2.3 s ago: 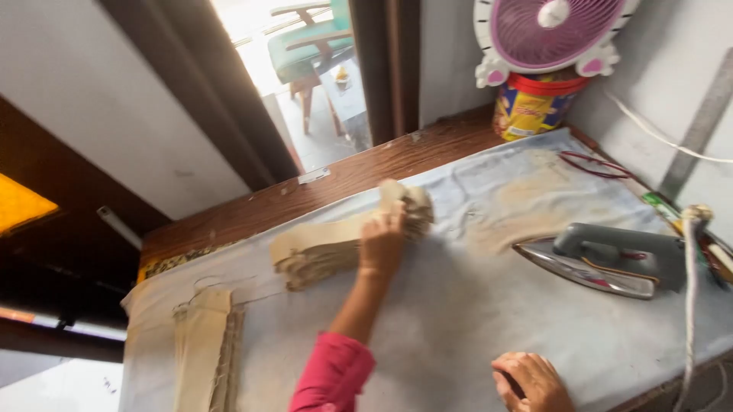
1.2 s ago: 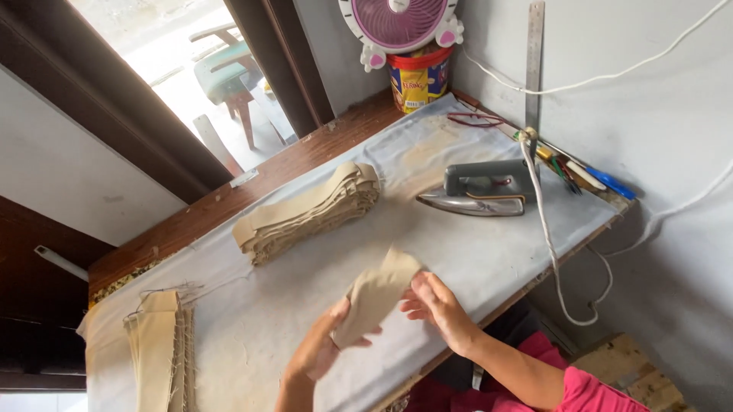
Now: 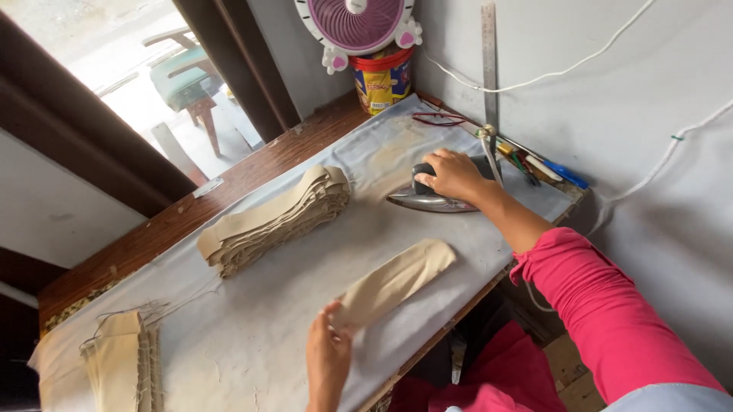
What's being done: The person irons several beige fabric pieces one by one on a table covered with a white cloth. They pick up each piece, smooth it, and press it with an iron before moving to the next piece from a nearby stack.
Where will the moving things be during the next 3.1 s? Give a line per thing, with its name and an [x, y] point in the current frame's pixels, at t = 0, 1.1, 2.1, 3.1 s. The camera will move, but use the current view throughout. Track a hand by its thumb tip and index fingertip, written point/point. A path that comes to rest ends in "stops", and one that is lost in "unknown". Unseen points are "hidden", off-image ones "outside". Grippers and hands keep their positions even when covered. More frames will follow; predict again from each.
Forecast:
grey and chrome clothes iron: [444, 191] [389, 278] [327, 298] [344, 301]
beige fabric strip: [392, 284] [407, 274] stops
left hand: [344, 333]/[339, 308] [288, 390]/[275, 380] outside/[283, 401] outside/[271, 408]
right hand: [419, 178]/[425, 165] [344, 291]/[367, 266] [278, 316]/[300, 292] [281, 299]/[307, 283]

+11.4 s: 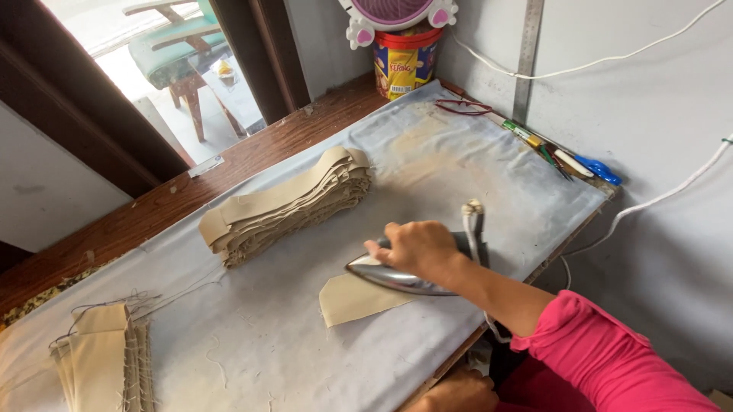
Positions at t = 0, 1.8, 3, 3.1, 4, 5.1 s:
grey and chrome clothes iron: [418, 269] [479, 206] [478, 204] [476, 205] [460, 223] [346, 291]
beige fabric strip: [278, 195] [278, 195] [370, 163] [408, 170] [376, 293] [369, 311]
left hand: [482, 401]/[481, 407] outside [370, 175]/[359, 144] [394, 177]/[379, 148] [302, 335]/[288, 326] outside/[309, 404]
right hand: [370, 248]/[399, 245] [439, 171]/[465, 178] [448, 169]/[470, 178] [447, 171]/[469, 180] [424, 208]/[448, 197] [290, 309]/[311, 281]

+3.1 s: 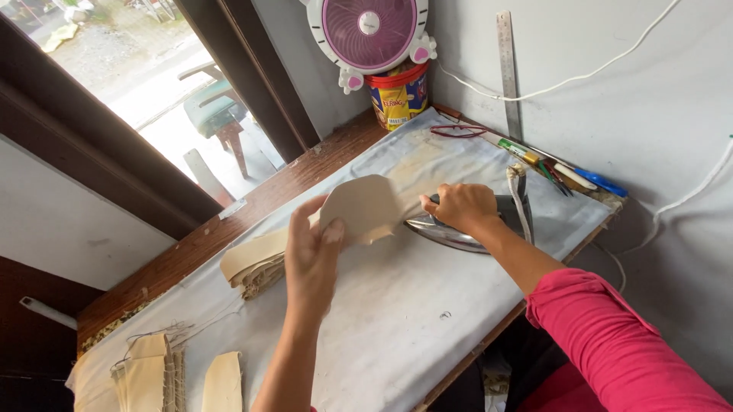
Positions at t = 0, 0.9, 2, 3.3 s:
grey and chrome clothes iron: [468, 227] [447, 247] [344, 315] [337, 342]
beige fabric strip: [361, 211] [365, 319] [342, 339] [342, 339]
left hand: [337, 222]/[327, 197] [295, 359]/[286, 350] outside outside
right hand: [423, 200]/[450, 205] [395, 239]/[424, 224] [288, 334]/[307, 309] [278, 358]/[305, 336]

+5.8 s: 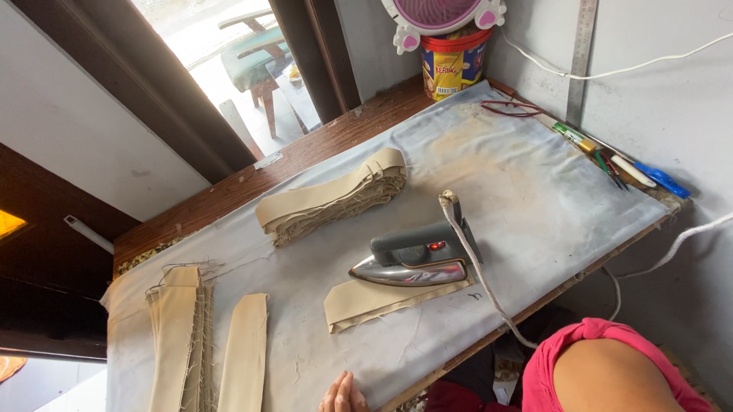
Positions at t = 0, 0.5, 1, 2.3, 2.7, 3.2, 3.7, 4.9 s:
grey and chrome clothes iron: [418, 259] [418, 259] [422, 263] [364, 305] [363, 293] [367, 291] [370, 295] [368, 286]

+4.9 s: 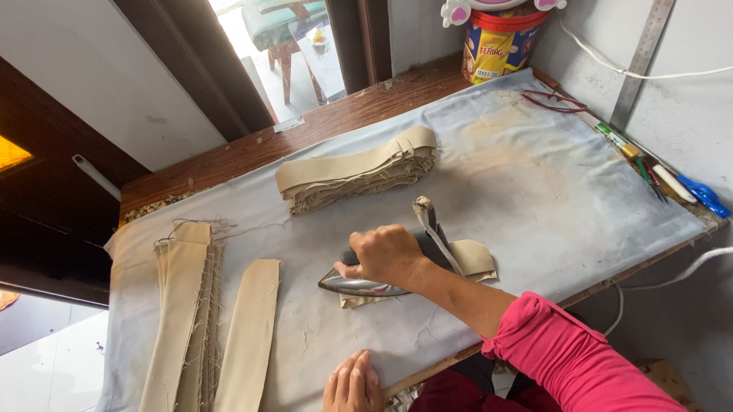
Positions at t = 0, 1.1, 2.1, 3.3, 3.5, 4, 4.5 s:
grey and chrome clothes iron: [387, 270] [390, 283] [389, 268] [500, 267] [499, 256] [519, 241] [535, 209]
beige fabric strip: [467, 260] [467, 260] [467, 260] [467, 260] [467, 260] [467, 260] [489, 275]
left hand: [366, 367]/[368, 355] [365, 364]/[368, 355] [361, 366]/[366, 357] [388, 330]/[372, 304] [387, 329]/[372, 304] [384, 327]/[371, 303] [381, 274]/[378, 256]
right hand: [339, 266]/[371, 255] [343, 285]/[374, 270] [339, 265]/[372, 252] [449, 250]/[489, 248] [450, 236]/[492, 237] [471, 218]/[506, 217] [493, 180]/[524, 181]

